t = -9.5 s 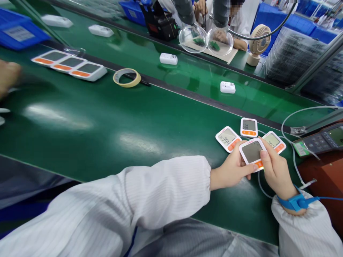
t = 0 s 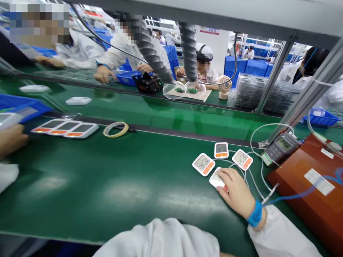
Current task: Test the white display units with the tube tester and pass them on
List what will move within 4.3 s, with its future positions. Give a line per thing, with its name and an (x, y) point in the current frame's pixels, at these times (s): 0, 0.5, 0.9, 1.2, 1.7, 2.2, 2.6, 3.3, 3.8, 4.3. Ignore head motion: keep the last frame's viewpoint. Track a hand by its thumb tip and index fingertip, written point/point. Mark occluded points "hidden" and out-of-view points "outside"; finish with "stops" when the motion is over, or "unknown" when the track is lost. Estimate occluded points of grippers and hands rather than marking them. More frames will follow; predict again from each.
white display unit with orange buttons: (220, 179) (214, 191) (214, 191) (210, 193) (206, 215) (207, 207) (184, 170) (182, 146) stops
white display unit with orange buttons: (204, 164) (204, 164) (204, 164) (204, 164) (204, 164) (204, 164) (204, 164) (206, 166) (220, 184) (215, 182)
translucent test tubing: (236, 166) (236, 166) (236, 166) (236, 175) (217, 180) (227, 176) (230, 177) (246, 180) (235, 169) (226, 197)
right hand: (220, 185)/(216, 173) (232, 188)/(219, 171) (226, 194)/(219, 173) (220, 198)/(213, 189) (215, 203)/(206, 207) (215, 200)/(210, 204) (214, 205)/(211, 205) (218, 194)/(214, 188) (227, 182)/(221, 183) (224, 182)/(228, 194)

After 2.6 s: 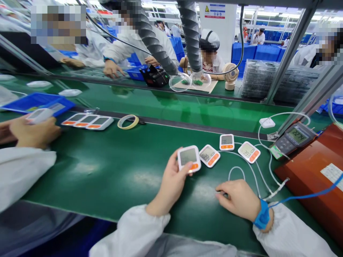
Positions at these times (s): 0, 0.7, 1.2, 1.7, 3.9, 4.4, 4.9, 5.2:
white display unit with orange buttons: (189, 159) (188, 137) stops
white display unit with orange buttons: (210, 156) (212, 157) (225, 175) (220, 172) (199, 141) stops
white display unit with orange buttons: (249, 152) (249, 152) (249, 152) (249, 152) (225, 167) (230, 179) (170, 125) (175, 131)
translucent test tubing: (236, 168) (252, 172) (240, 160) (230, 187) hidden hidden hidden (187, 175)
left hand: (194, 161)/(184, 149) (213, 160)/(210, 143) (227, 193)/(229, 156) (223, 178)/(226, 154) (227, 178)/(230, 156) (224, 199)/(234, 165) (173, 127)/(172, 121) (172, 130)/(175, 131)
right hand: (219, 195)/(216, 194) (223, 184)/(219, 178) (233, 173)/(226, 173) (229, 172)/(233, 185) unknown

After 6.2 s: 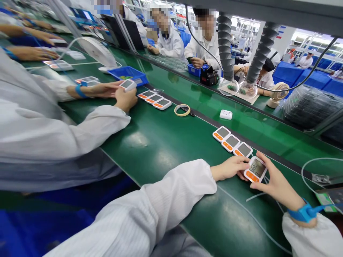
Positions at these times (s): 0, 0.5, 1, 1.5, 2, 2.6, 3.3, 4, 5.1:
white display unit with orange buttons: (256, 170) (250, 167) (250, 169) (211, 121) (210, 120) (212, 125) (209, 127) (215, 129) (236, 110)
white display unit with orange buttons: (221, 133) (221, 133) (221, 133) (221, 133) (221, 133) (221, 133) (222, 135) (219, 137) (236, 116)
translucent test tubing: (257, 196) (275, 194) (262, 202) (229, 196) (231, 193) (231, 193) (232, 190) (242, 188) (242, 183)
left hand: (254, 167)/(255, 166) (252, 164)/(254, 165) (250, 177)/(254, 169) (219, 126)/(218, 121) (215, 125)/(214, 117) (212, 126)/(214, 121) (229, 140)/(224, 127) (219, 148)/(224, 132) (242, 121)/(239, 111)
right hand: (253, 179)/(257, 154) (257, 170)/(254, 177) (259, 174)/(262, 180) (238, 196)/(235, 194) (239, 190)/(236, 189) (239, 190)/(236, 188) (239, 195)/(238, 194) (239, 188)/(238, 193) (237, 189)/(236, 191)

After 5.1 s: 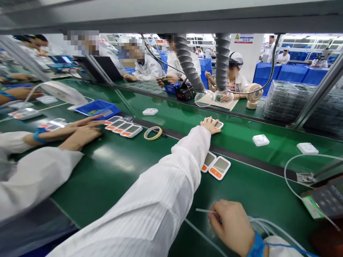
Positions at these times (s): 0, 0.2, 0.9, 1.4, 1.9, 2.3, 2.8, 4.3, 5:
white display unit with orange buttons: (208, 161) (208, 161) (208, 134) (208, 122) (198, 119) stops
white display unit with orange buttons: (220, 167) (220, 167) (224, 142) (218, 123) (207, 122) stops
white display unit with orange buttons: (208, 121) (206, 122) (141, 116) stops
white display unit with orange buttons: (218, 125) (215, 124) (190, 117) stops
white display unit with orange buttons: (307, 148) (307, 148) (307, 148) (307, 148) (307, 148) (307, 148) (307, 148) (307, 148) (228, 130)
left hand: (222, 129)/(218, 119) (222, 129)/(217, 121) (228, 151)/(224, 136) (224, 126)/(221, 118) (200, 133)/(195, 126) (202, 137)/(195, 131) (202, 139)/(195, 136) (197, 144)/(195, 139) (231, 135)/(229, 123)

